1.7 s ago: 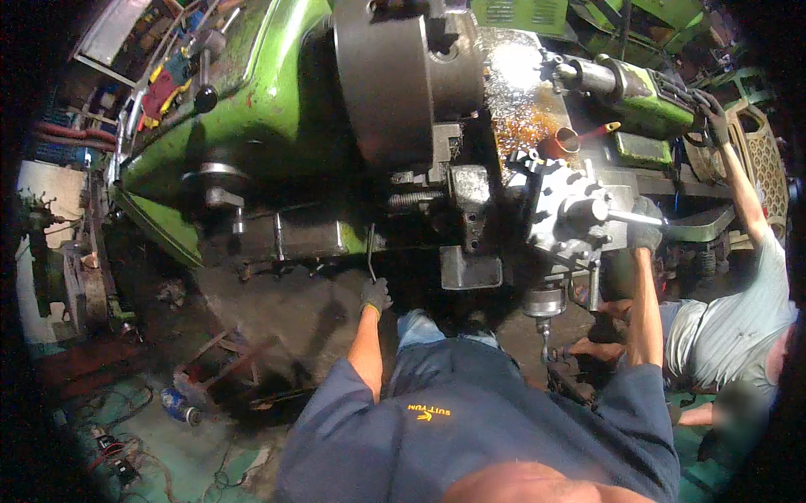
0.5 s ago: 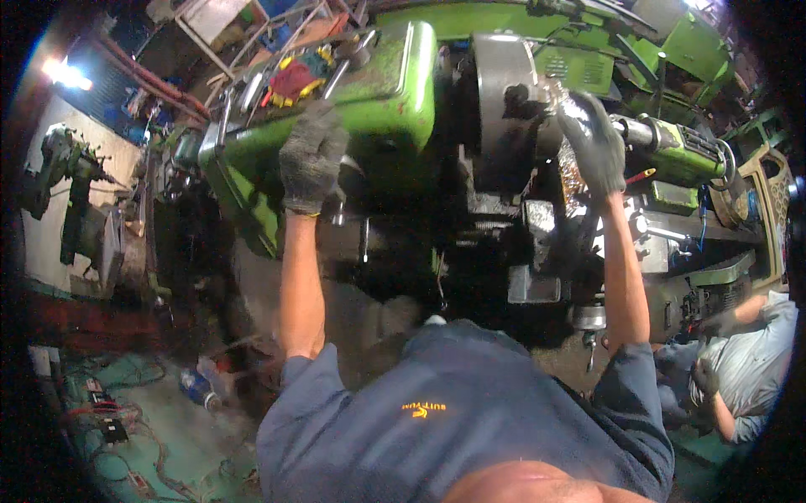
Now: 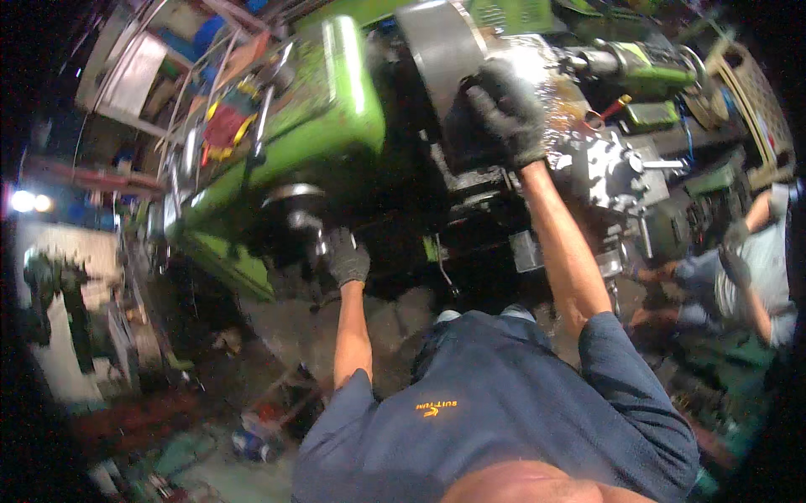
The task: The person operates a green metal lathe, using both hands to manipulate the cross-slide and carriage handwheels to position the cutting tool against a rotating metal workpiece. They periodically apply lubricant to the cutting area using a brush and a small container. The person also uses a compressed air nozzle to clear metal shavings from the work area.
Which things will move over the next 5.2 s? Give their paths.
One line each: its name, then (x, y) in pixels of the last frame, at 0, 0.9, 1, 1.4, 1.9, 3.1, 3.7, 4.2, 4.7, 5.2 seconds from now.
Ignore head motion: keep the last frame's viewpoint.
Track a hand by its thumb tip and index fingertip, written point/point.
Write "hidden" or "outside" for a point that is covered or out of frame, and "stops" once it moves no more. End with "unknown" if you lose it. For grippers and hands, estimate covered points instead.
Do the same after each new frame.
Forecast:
T-handle chuck key: (191, 151) (277, 162) (252, 125) outside outside (445, 46) (484, 16) (488, 14) (465, 16) (441, 21)
steel extension pipe: (642, 226) (642, 226) (642, 226) (642, 226) (633, 204) (694, 211) (624, 112) (625, 62) (603, 44) (576, 17)
large round lathe chuck: (456, 78) (448, 72) (447, 76) (470, 85) stops
left hand: (360, 245)/(346, 230) (335, 138)/(330, 135) (330, 76)/(322, 70) outside outside (501, 52)/(496, 36) (500, 20)/(500, 14) (506, 20)/(502, 10) (468, 13)/(434, 5) (467, 11)/(422, 20)
right hand: (478, 93)/(487, 73) (486, 111)/(485, 119) (487, 132)/(486, 138) (555, 248)/(553, 241) (640, 232)/(650, 225) (691, 256)/(689, 260) (646, 166)/(652, 174) (657, 103)/(671, 99) (641, 69)/(644, 65) (606, 30)/(612, 23)

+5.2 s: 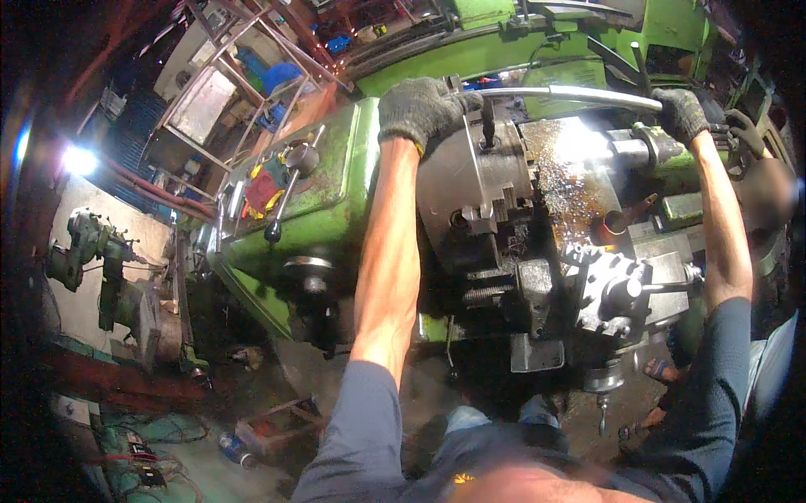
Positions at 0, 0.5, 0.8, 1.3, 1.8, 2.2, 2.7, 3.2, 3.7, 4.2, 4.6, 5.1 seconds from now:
T-handle chuck key: (486, 97) (479, 130) (466, 115) (525, 109) (472, 85) (495, 104) (499, 100) (514, 105) (511, 105) (486, 97) (451, 93) (426, 89)
steel extension pipe: (613, 98) (593, 67) (601, 68) (697, 217) (660, 301) (655, 314) stops
short steel sleeve: hidden hidden hidden hidden hidden hidden (556, 148) (604, 155) (656, 166) (707, 182) (706, 323) (781, 182)
left hand: (482, 100)/(444, 107) (476, 140)/(453, 149) (467, 126)/(443, 136) (547, 152)/(563, 133) (500, 60)/(492, 50) (499, 73)/(500, 61) (503, 72)/(509, 72) (520, 73)/(528, 69) (513, 69)/(520, 65) (497, 70)/(505, 64) (466, 69)/(473, 65) (433, 68)/(438, 60)
right hand: (651, 110)/(658, 101) (632, 54)/(628, 45) (668, 72)/(668, 66) (704, 279)/(706, 276) (651, 342)/(655, 355) (746, 284)/(750, 277) (555, 171)/(553, 156) (581, 174)/(575, 164) (580, 164)/(581, 160) (702, 195)/(707, 188) (717, 317)/(713, 324) (777, 190)/(768, 199)

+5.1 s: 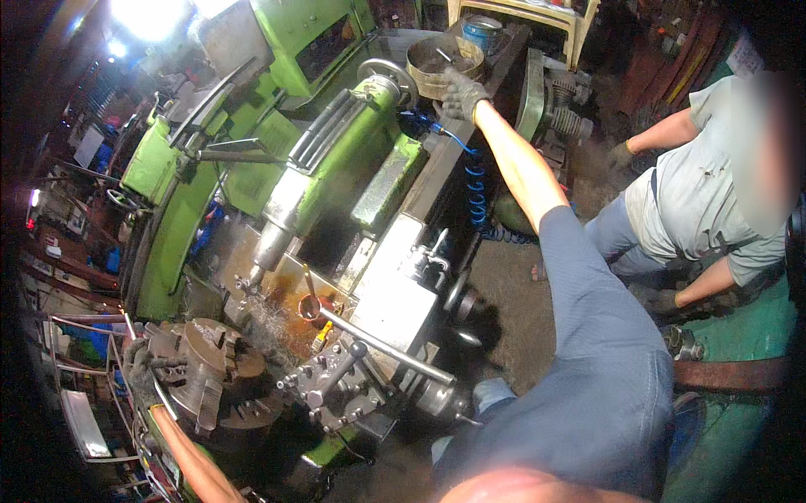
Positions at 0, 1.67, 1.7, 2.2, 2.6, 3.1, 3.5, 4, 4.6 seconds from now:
T-handle chuck key: (149, 365) (155, 368) (155, 364) (155, 357) (158, 351) (162, 335) (162, 335) (151, 341) (151, 349)
short steel sleeve: hidden hidden hidden (432, 120) (425, 204) (413, 308) (415, 360) (451, 332) (460, 313)
left hand: (138, 348)/(135, 340) (142, 353)/(141, 341) (142, 352)/(141, 340) (142, 344)/(141, 333) (146, 332)/(145, 323) (146, 319)/(148, 312) (144, 317)/(146, 309) (141, 328)/(141, 317) (138, 336)/(136, 320)
right hand: (446, 69)/(446, 87) (372, 90)/(372, 81) (377, 87)/(378, 78) (436, 98)/(434, 101) (433, 182)/(428, 186) (442, 302)/(418, 311) (440, 358)/(406, 361) (443, 340)/(453, 318) (451, 324)/(458, 306)

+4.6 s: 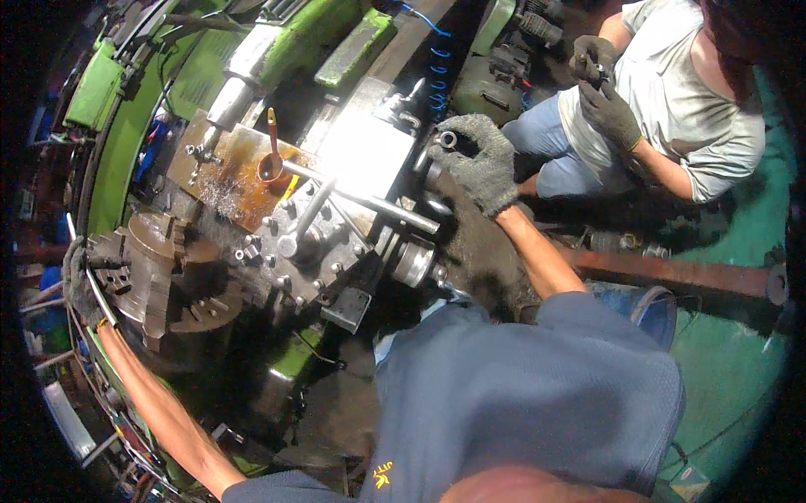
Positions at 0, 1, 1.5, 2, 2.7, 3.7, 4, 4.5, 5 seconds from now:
T-handle chuck key: (91, 269) (100, 269) (104, 272) (105, 267) (105, 271) (90, 265) (96, 243) (80, 269) (94, 261)
short steel sleeve: (447, 141) (183, 151) (177, 203) (184, 207) (180, 216) hidden hidden hidden hidden
left hand: (75, 256)/(73, 238) (82, 245)/(84, 236) (84, 251)/(86, 240) (86, 244)/(86, 234) (84, 248)/(85, 236) (85, 220)/(85, 204) (118, 199)/(114, 187) (84, 336)/(86, 332) (95, 185)/(95, 181)
right hand: (436, 155)/(445, 132) (212, 134)/(218, 113) (192, 199)/(190, 189) (202, 201)/(196, 195) (201, 215)/(196, 208) (197, 210)/(189, 206) (201, 211)/(196, 203) (199, 225)/(195, 217) (203, 207)/(196, 204)

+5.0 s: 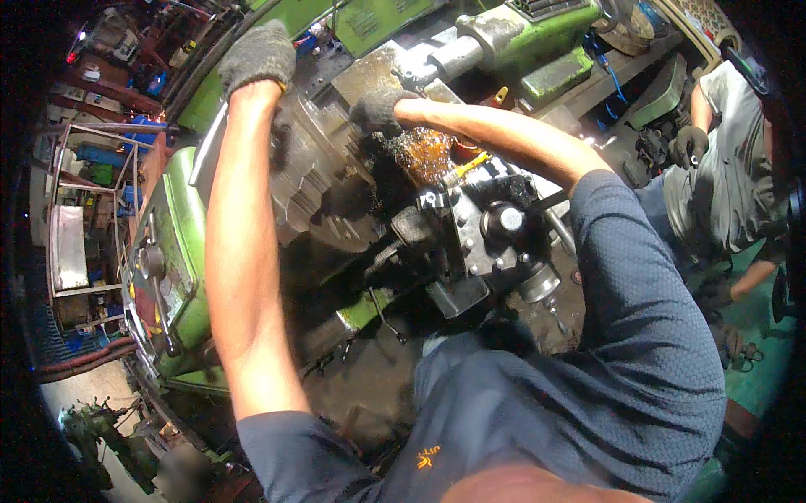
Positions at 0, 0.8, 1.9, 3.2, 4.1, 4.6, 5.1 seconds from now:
T-handle chuck key: (227, 111) (235, 111) (217, 119) (247, 122) (245, 133) (230, 127) (225, 114)
steel extension pipe: (549, 216) hidden (535, 209) (454, 52) (471, 3) (441, 18) (413, 33)
left hand: (278, 39)/(276, 37) (290, 52)/(272, 49) (234, 108)/(230, 92) (260, 118)/(248, 117) (260, 125)/(247, 120) (251, 111)/(236, 105) (254, 106)/(233, 106)
right hand: (369, 130)/(361, 124) (364, 135)/(361, 130) (544, 222)/(545, 223) (514, 70)/(514, 57) (430, 3)/outside outside (444, 15)/(456, 1)

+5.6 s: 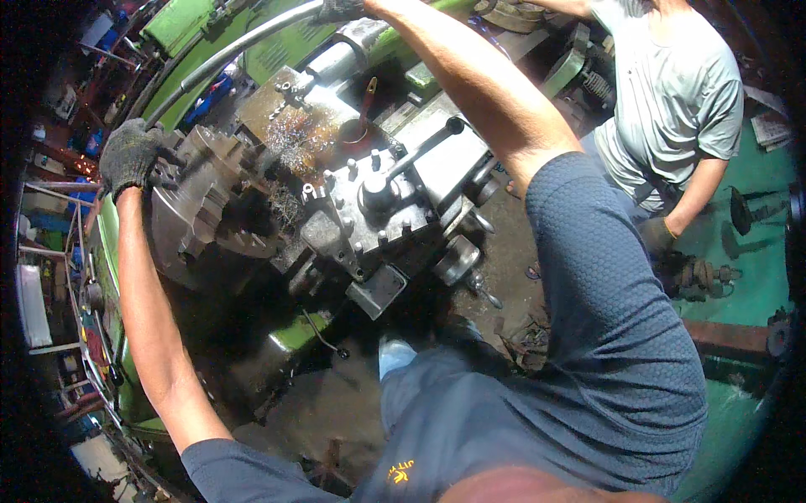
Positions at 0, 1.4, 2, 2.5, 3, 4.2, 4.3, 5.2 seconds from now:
T-handle chuck key: (149, 130) (186, 92) (162, 111) (170, 111) (183, 165) hidden hidden hidden
steel extension pipe: (258, 34) (338, 42) (299, 109) (465, 135) (552, 222) (469, 194) (472, 185) (465, 183)
left hand: (156, 125)/(146, 129) (193, 94)/(186, 91) (167, 112)/(162, 106) (171, 110)/(167, 107) (186, 163)/(181, 154) (245, 361)/(235, 359) (255, 361)/(246, 356) (186, 340)/(164, 341)
right hand: (320, 19)/(340, 3) (408, 60)/(423, 45) (382, 151)/(406, 134) (520, 201)/(542, 190) (556, 264)/(568, 277) (472, 208)/(484, 217) (482, 200)/(489, 205) (465, 188)/(468, 183)

